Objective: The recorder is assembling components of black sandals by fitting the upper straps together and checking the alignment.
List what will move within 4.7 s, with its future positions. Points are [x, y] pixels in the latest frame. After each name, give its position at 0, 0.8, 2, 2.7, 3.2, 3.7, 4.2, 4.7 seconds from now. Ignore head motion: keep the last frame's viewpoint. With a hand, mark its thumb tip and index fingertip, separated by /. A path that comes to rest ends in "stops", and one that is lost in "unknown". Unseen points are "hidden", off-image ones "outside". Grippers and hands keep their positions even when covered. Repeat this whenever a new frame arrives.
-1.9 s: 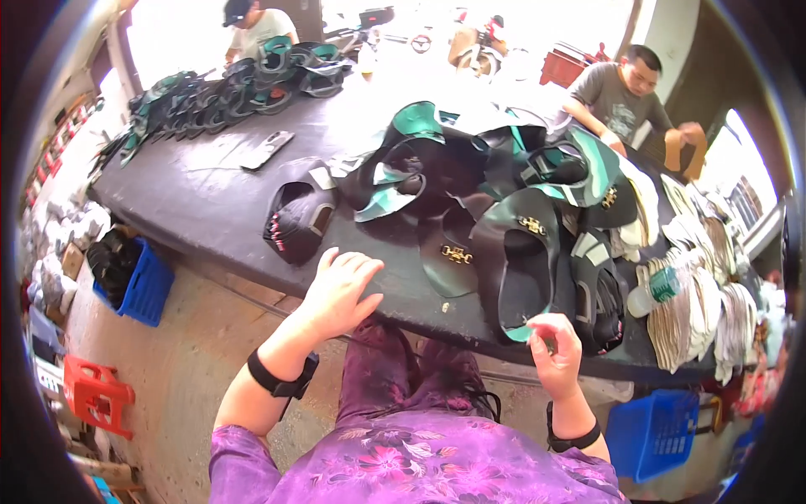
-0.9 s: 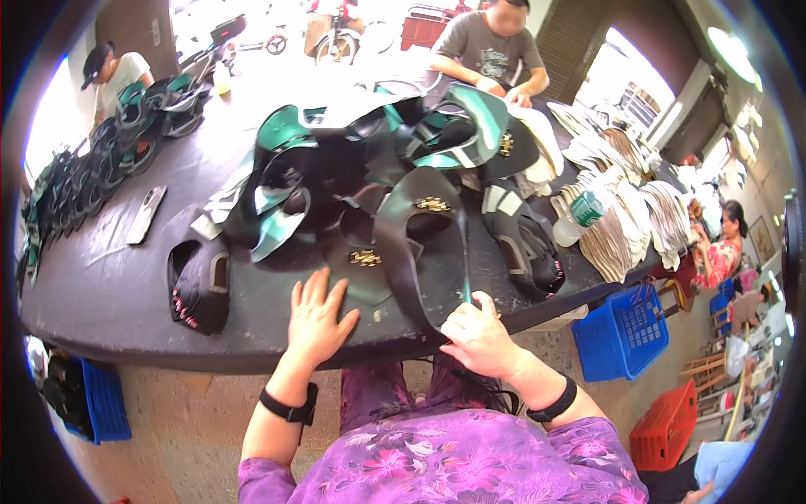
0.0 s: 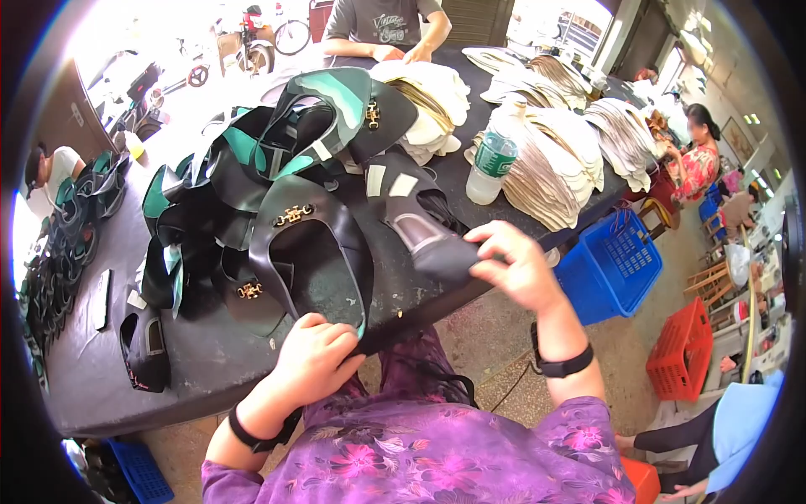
black shoe upper with gold buckle: [311, 252] [281, 211] [379, 295] [377, 287] [378, 289] [374, 290] [366, 291] [362, 274]
black shoe lining with red-striped heel: [422, 224] [333, 266] [379, 314] [363, 294] hidden hidden hidden [365, 290]
left hand: [361, 363]/[352, 347] [323, 388]/[326, 375] [404, 409]/[392, 390] [388, 365]/[380, 347] [370, 380]/[367, 369] [373, 368]/[368, 367] [348, 396]/[346, 371] [368, 381]/[361, 351]
right hand: [473, 274]/[483, 260] [347, 334]/[340, 315] [434, 287]/[437, 252] [418, 283]/[416, 248] [391, 283]/[387, 242] [399, 267]/[398, 229] [399, 270]/[402, 236] [393, 333]/[379, 322]

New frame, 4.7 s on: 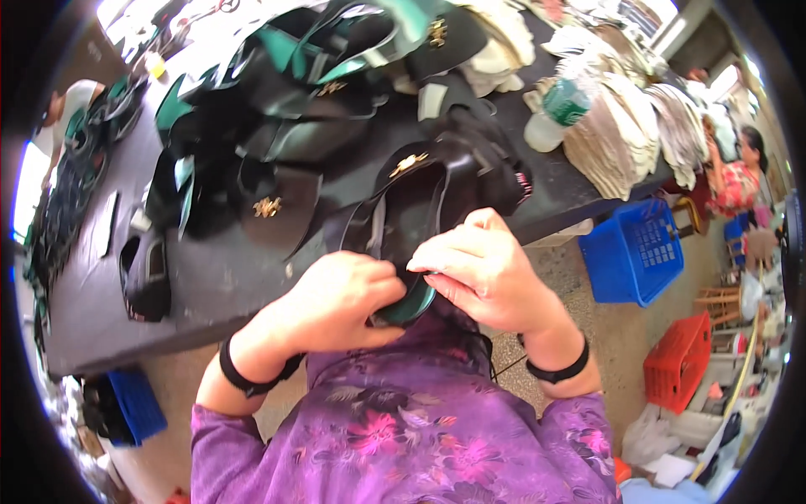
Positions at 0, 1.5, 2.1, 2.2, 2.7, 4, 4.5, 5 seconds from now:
black shoe upper with gold buckle: [405, 208] [365, 210] [359, 200] [356, 201] [354, 204] [364, 230] [385, 243] [384, 254]
black shoe lining with red-striped heel: [403, 227] hidden hidden hidden hidden [350, 233] [362, 247] [368, 255]
left hand: [393, 333]/[391, 298] [358, 280]/[357, 244] [352, 267]/[352, 231] [347, 265]/[353, 228] [349, 257]/[348, 227] [340, 312]/[323, 300] [332, 340]/[326, 328] [333, 352]/[320, 341]
right hand: [432, 282]/[420, 267] [380, 271]/[375, 241] [373, 252]/[368, 228] [372, 252]/[367, 227] [367, 250]/[364, 229] [392, 253]/[397, 221] [410, 267]/[384, 249] [409, 237]/[379, 230]

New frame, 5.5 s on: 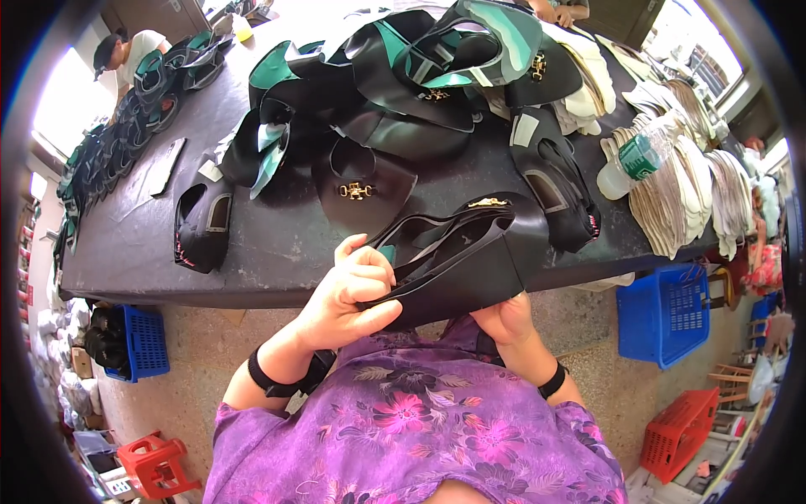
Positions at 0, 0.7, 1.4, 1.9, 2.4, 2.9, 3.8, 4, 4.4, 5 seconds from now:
black shoe upper with gold buckle: [463, 258] [471, 259] [467, 212] [471, 234] [488, 236] [486, 231] [511, 270] [508, 266] [478, 236] [451, 243]
black shoe lining with red-striped heel: [447, 249] [448, 259] [456, 232] [467, 247] [493, 242] hidden hidden hidden hidden hidden
left hand: [399, 313]/[373, 313] [412, 343]/[391, 333] [435, 319]/[430, 310] [447, 343]/[456, 318] [452, 289]/[471, 271] [497, 286]/[506, 281] [487, 284]/[493, 269] [486, 290]/[496, 277] [456, 225]/[437, 182] [401, 244]/[438, 231]
right hand: [503, 273]/[480, 261] [502, 287]/[493, 254] [506, 217]/[505, 201] [502, 287]/[520, 241] [468, 342]/[472, 331] [494, 334]/[513, 330] [543, 326]/[557, 320] [543, 334]/[550, 323] [488, 292]/[475, 267] [446, 313]/[444, 259]

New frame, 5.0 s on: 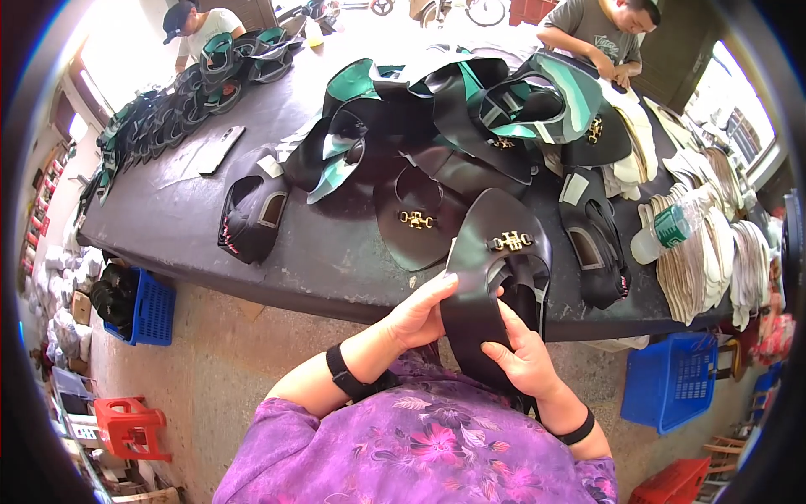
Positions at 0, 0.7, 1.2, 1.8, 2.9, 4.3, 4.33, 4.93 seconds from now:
black shoe upper with gold buckle: [497, 283] [505, 290] [498, 289] [496, 290] [496, 271] [543, 285] [543, 287] [568, 293]
black shoe lining with red-striped heel: hidden hidden hidden hidden [497, 337] [498, 376] [499, 376] [515, 372]
left hand: [455, 276]/[486, 270] [477, 279]/[506, 281] [477, 288]/[498, 290] [461, 288]/[485, 279] [468, 261]/[481, 236] [497, 255]/[510, 231] [498, 256]/[510, 232] [523, 269]/[538, 242]
right hand: [481, 347]/[487, 297] [492, 353]/[494, 325] [487, 354]/[490, 324] [484, 346]/[486, 321] [549, 354]/[560, 298] [587, 318]/[572, 291] [587, 320]/[573, 293] [626, 332]/[583, 288]

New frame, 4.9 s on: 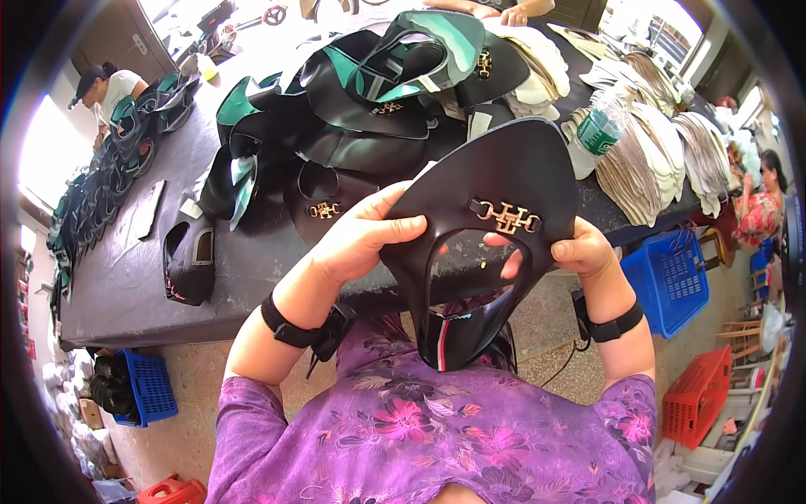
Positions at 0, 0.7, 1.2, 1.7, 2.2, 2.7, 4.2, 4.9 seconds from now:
black shoe upper with gold buckle: [485, 233] [487, 257] [442, 217] [447, 213] [458, 218] [467, 213] [422, 238] [417, 160]
black shoe lining with red-striped heel: [456, 330] [453, 309] [452, 215] [456, 207] [459, 211] [472, 208] [450, 237] [424, 137]
left hand: [424, 224]/[439, 192] [423, 232]/[448, 218] [386, 263]/[418, 238] [409, 296]/[420, 239] [414, 297]/[434, 251] [414, 257]/[436, 236] [362, 267]/[377, 232] [375, 273]/[374, 264]
right hand: [565, 254]/[504, 222] [557, 272]/[518, 249] [494, 262]/[468, 231] [457, 301]/[433, 262] [471, 299]/[460, 295] [460, 289]/[453, 256] [436, 285]/[403, 272] [496, 239]/[484, 217]

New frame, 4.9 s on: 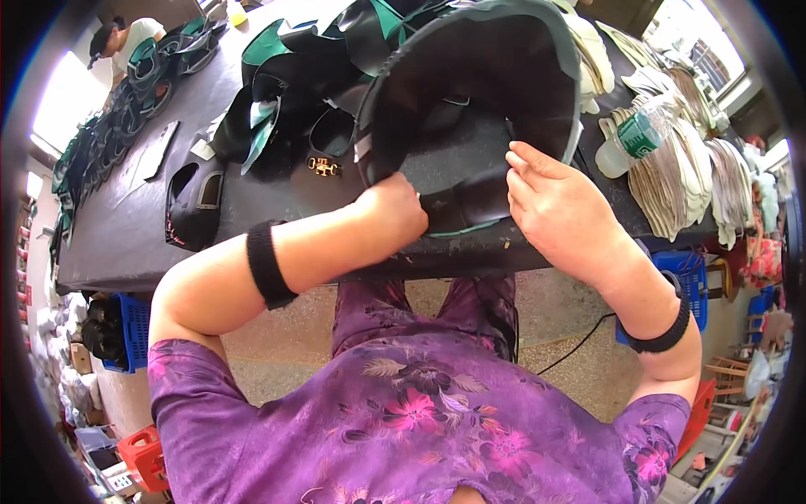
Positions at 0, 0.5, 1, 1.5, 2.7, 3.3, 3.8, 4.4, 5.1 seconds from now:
black shoe upper with gold buckle: [469, 120] [383, 150] [372, 143] [363, 142] [135, 225] stops
black shoe lining with red-striped heel: [469, 101] [383, 138] [369, 133] [358, 128] hidden hidden hidden hidden hidden
black shoe upper with gold buckle: [327, 149] [327, 149] [327, 149] [327, 149] [327, 149] [344, 172] [327, 231] [388, 176] [484, 211]
left hand: [392, 236]/[393, 226] [366, 247]/[378, 215] [379, 256]/[396, 228] [394, 255]/[388, 247] [137, 265]/[139, 267] [380, 165]/[364, 151] [287, 251]/[288, 235] [329, 162]/[332, 135] [197, 258]/[182, 241]
right hand: [530, 219]/[520, 195] [439, 233]/[436, 215] [425, 238]/[422, 222] [424, 240]/[428, 234] [482, 138]/[483, 107] [413, 133]/[390, 94] [413, 162]/[377, 133] [416, 275]/[410, 255] [630, 201]/[602, 184]

